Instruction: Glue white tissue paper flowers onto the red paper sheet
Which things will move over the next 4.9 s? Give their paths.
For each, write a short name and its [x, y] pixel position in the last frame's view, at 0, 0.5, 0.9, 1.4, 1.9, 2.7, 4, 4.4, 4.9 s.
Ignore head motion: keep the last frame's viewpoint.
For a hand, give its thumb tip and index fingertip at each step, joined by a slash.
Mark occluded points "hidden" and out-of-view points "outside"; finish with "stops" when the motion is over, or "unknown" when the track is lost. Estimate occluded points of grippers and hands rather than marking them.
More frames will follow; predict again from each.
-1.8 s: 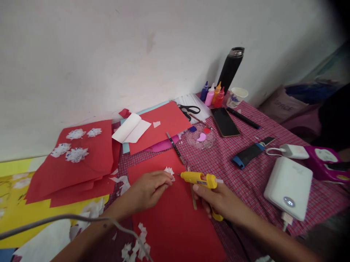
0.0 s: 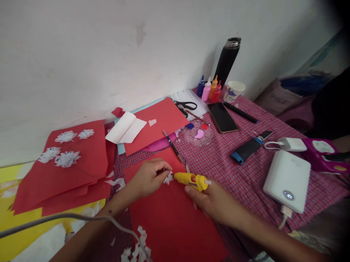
yellow hot glue gun: [192, 180] [193, 184] [208, 197] [208, 203] stops
left hand: [168, 171]/[171, 174] [168, 170]/[170, 173] [171, 172]/[174, 175] [174, 171]/[177, 176] [174, 174]/[172, 181] [169, 174]/[174, 178] [168, 174]/[173, 179] [167, 173]/[175, 176] [146, 170]/[146, 173]
right hand: [187, 188]/[183, 190] [190, 191]/[192, 198] [201, 207]/[194, 205] [203, 213]/[202, 216] [203, 213]/[202, 215] [203, 213]/[203, 216] [203, 213]/[201, 215] stops

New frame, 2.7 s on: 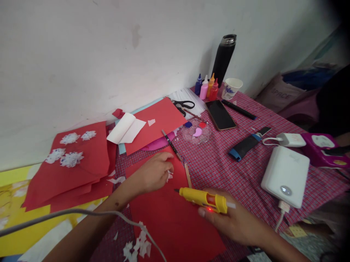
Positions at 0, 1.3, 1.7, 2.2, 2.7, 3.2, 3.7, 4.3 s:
left hand: [167, 172]/[172, 176] [167, 172]/[172, 176] [166, 171]/[174, 173] [145, 168]/[145, 171] [159, 159]/[162, 162] [172, 169]/[174, 174] [171, 171]/[169, 177] [172, 169]/[171, 176]
right hand: [200, 208]/[200, 211] [199, 208]/[197, 210] [198, 207]/[196, 209] [199, 208]/[196, 209] [200, 208]/[192, 202] [201, 209]/[195, 206] [201, 208]/[201, 213] [201, 211]/[198, 211]

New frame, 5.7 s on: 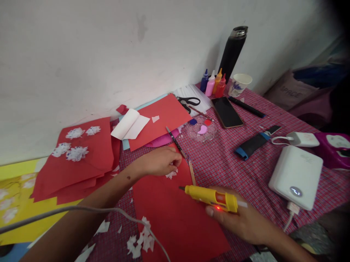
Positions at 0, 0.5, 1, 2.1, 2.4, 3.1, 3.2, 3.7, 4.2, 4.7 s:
yellow hot glue gun: [212, 197] [213, 197] [213, 197] [213, 196] [214, 194] [218, 189] [219, 190] [219, 195] [221, 195] [222, 192]
left hand: [175, 168]/[174, 170] [175, 167]/[176, 168] [175, 167]/[174, 171] [169, 167]/[178, 161] [170, 172]/[177, 161] outside outside outside [134, 253]/[137, 253] [126, 255]/[129, 258]

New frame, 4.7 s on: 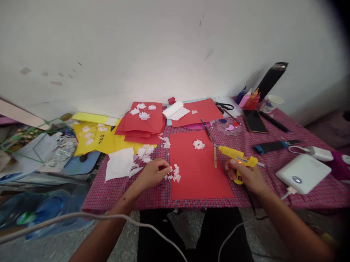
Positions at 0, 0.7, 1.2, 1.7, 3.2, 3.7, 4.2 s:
yellow hot glue gun: [238, 156] [233, 145] [210, 137] stops
small white tissue paper petal: [171, 169] [185, 144] [184, 147] stops
left hand: [170, 168]/[169, 172] [186, 144]/[184, 147] [184, 147]/[183, 150] stops
right hand: [230, 161]/[227, 170] [226, 148]/[227, 162] [204, 140]/[199, 143] [202, 142]/[200, 144] [203, 143]/[202, 145] stops

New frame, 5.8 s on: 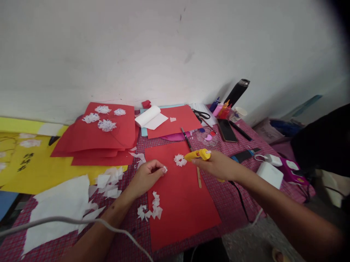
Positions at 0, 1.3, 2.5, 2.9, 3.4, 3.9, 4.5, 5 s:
small white tissue paper petal: [165, 169] [182, 157] hidden hidden hidden hidden hidden hidden
left hand: [165, 168]/[164, 172] [179, 159]/[178, 163] [174, 161]/[180, 157] [167, 166]/[179, 156] [171, 163]/[182, 156] [171, 162]/[180, 152] [175, 153]/[172, 156] [170, 161]/[182, 158]

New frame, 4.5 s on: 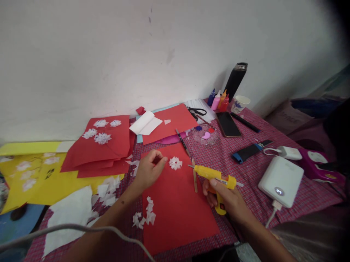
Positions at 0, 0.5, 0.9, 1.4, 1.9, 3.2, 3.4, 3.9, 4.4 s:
small white tissue paper petal: hidden hidden hidden hidden hidden hidden [136, 219] [137, 215] [135, 211]
left hand: [164, 158]/[161, 162] [164, 167]/[175, 162] [165, 165]/[175, 159] [166, 166]/[177, 161] [159, 167]/[162, 166] [128, 221]/[129, 223] [132, 219]/[134, 223] [132, 215]/[134, 219] [134, 210]/[133, 208]

